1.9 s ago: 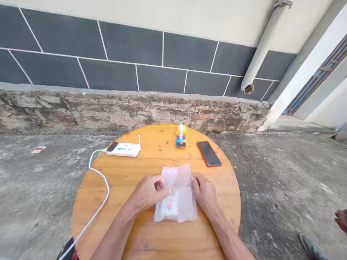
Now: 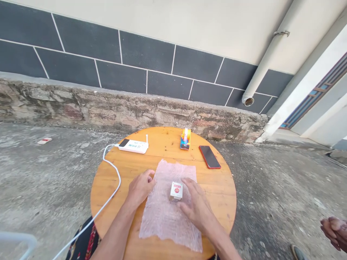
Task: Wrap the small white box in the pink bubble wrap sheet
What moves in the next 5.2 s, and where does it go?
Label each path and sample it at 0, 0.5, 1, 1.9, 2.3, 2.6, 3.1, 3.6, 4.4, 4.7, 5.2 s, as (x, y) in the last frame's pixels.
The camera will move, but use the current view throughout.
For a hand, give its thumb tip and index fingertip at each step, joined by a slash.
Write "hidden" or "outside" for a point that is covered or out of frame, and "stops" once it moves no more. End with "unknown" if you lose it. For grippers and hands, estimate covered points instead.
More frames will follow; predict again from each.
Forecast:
pink bubble wrap sheet: (171, 203) (172, 202) (168, 200) (174, 199) (174, 205) (174, 199) (170, 197) (171, 195) stops
small white box with red logo: (176, 191) (211, 186) (214, 187) stops
left hand: (153, 180)/(154, 175) (152, 181)/(155, 177) (152, 180)/(155, 175) (160, 213)/(166, 194) (158, 215)/(164, 200) stops
right hand: (184, 204)/(181, 182) (214, 192)/(215, 176) (189, 222)/(184, 207) (190, 208)/(186, 193) (171, 185)/(168, 182) (184, 169)/(182, 166) (179, 181)/(177, 177) (193, 210)/(190, 199) (202, 209)/(199, 198) (197, 216)/(197, 198) (213, 210)/(217, 197)

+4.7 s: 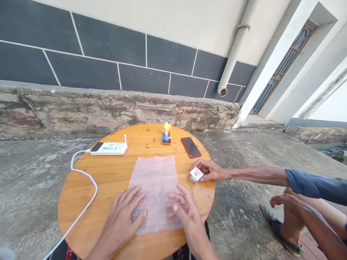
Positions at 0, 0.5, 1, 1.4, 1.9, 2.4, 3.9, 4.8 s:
left hand: (141, 210)/(145, 194) (140, 210)/(145, 195) (144, 218)/(153, 204) (132, 213)/(141, 205) (145, 208)/(153, 198) (145, 208)/(152, 199) (136, 217)/(144, 207) (139, 217)/(145, 206)
right hand: (177, 202)/(178, 187) (192, 193)/(196, 181) (161, 195)/(161, 185) (163, 195)/(163, 185) (170, 179)/(170, 171) (179, 168)/(180, 163) (161, 174)/(160, 169) (176, 205)/(174, 192)

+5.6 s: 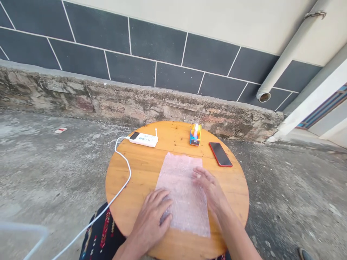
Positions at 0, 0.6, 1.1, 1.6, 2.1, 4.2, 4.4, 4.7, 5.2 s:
small white box with red logo: hidden hidden hidden hidden outside outside (307, 226) (242, 204) (196, 188)
left hand: (166, 214)/(174, 205) (165, 214)/(173, 205) (178, 191)/(185, 184) (170, 188)/(175, 181) (172, 189)/(172, 181) unknown
right hand: (197, 174)/(196, 169) (195, 168)/(194, 164) (190, 171)/(189, 166) (198, 168)/(196, 164) (204, 169)/(203, 167) outside (305, 233)/(306, 214) (251, 204)/(236, 195) (196, 193)/(198, 180)

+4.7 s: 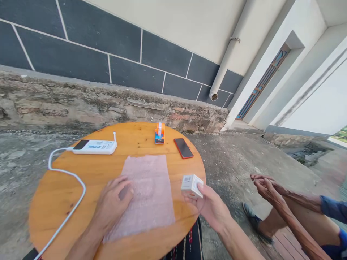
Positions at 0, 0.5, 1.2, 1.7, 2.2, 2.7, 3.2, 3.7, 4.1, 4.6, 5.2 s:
pink bubble wrap sheet: (145, 194) (143, 191) (141, 195) (142, 195) (142, 193) (143, 175) (146, 173) (147, 174) (151, 177) (148, 173) (145, 174)
small white box with red logo: (192, 186) (156, 184) (145, 184) (146, 183) (146, 183) (146, 183) (146, 183) (146, 183) (149, 186) (145, 185) (145, 184)
left hand: (130, 189)/(132, 183) (127, 190)/(131, 182) (125, 191)/(132, 184) (125, 192)/(132, 183) (124, 189)/(129, 181) (133, 193)/(139, 193) (139, 178)/(143, 180) (142, 180)/(143, 173) (142, 182)/(145, 173) (138, 181)/(142, 172) (113, 198)/(110, 193)
right hand: (197, 184)/(188, 180) (155, 190)/(159, 177) (145, 191)/(146, 176) (149, 191)/(150, 172) (158, 218)/(149, 223) (159, 188)/(155, 188) (159, 173)/(158, 167) (160, 175)/(161, 168) (168, 175)/(165, 170) (153, 188)/(146, 186) (152, 188)/(144, 186)

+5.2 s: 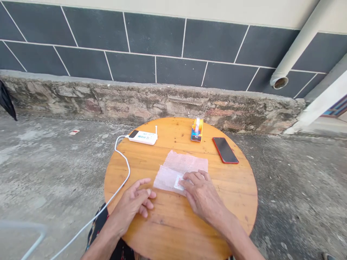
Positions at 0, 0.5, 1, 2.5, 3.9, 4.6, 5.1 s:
pink bubble wrap sheet: (181, 172) (182, 172) (183, 173) (184, 169) (188, 168) (191, 177) (190, 176)
left hand: (152, 188)/(150, 181) (167, 181)/(161, 188) (172, 178)/(167, 183) (174, 179)/(176, 181) (176, 189)/(187, 191) stops
right hand: (187, 189)/(179, 185) (187, 190)/(180, 187) (187, 190)/(180, 186) (187, 188)/(177, 181) (190, 189)/(180, 169) (220, 199)/(218, 193) (203, 191)/(205, 194)

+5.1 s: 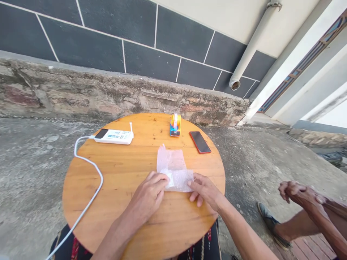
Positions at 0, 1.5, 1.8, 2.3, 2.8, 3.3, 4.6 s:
pink bubble wrap sheet: (174, 170) (172, 169) (171, 169) (168, 166) (167, 165) (167, 167) (169, 170)
right hand: (187, 181)/(187, 184) (179, 181)/(180, 185) (178, 179)/(177, 186) (174, 182)/(169, 181) (173, 186)/(167, 186) (174, 191)/(170, 175) (178, 182)/(177, 175)

